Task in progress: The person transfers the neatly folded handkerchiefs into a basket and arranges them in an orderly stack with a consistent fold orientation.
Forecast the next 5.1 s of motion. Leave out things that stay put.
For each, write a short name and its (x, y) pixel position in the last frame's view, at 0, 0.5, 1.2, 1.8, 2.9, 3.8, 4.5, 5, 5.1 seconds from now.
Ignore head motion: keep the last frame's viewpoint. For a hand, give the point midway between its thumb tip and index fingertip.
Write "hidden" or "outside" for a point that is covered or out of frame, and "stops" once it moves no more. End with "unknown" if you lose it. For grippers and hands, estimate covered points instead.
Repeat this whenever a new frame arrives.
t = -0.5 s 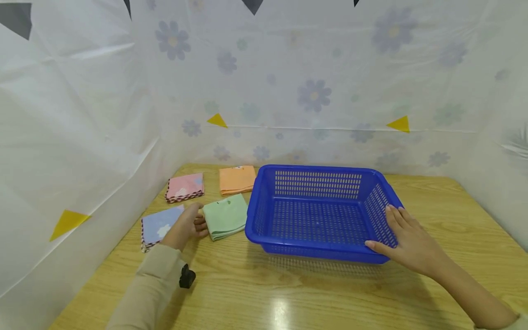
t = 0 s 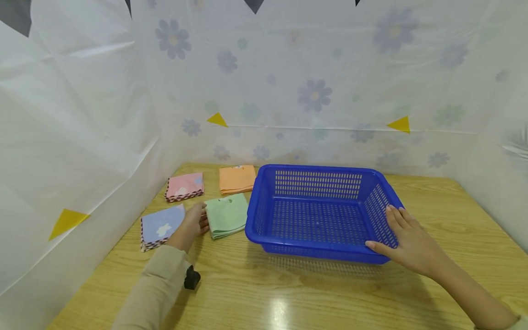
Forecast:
light green folded handkerchief: (227, 215) (227, 215) (227, 213) (228, 210) (226, 205) (223, 192) (227, 180) (231, 174) (233, 171)
left hand: (209, 209) (213, 209) (213, 211) (215, 207) (213, 193) (212, 175) (217, 163) (223, 154) (224, 153)

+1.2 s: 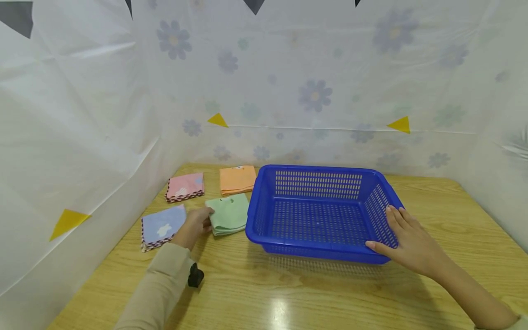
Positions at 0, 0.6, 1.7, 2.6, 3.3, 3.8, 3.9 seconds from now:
light green folded handkerchief: (228, 214) (229, 210) (226, 205) (223, 192) (227, 181) (232, 174) (233, 171)
left hand: (213, 212) (215, 207) (213, 193) (213, 175) (218, 163) (223, 154) (224, 153)

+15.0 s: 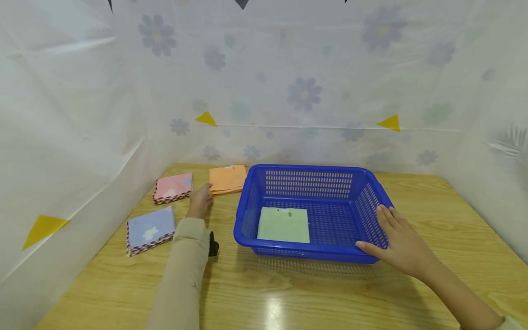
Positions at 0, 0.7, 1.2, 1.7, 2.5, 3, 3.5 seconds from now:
left hand: (204, 187) (209, 185) (212, 187) (217, 189) (216, 193) (216, 197) (214, 199)

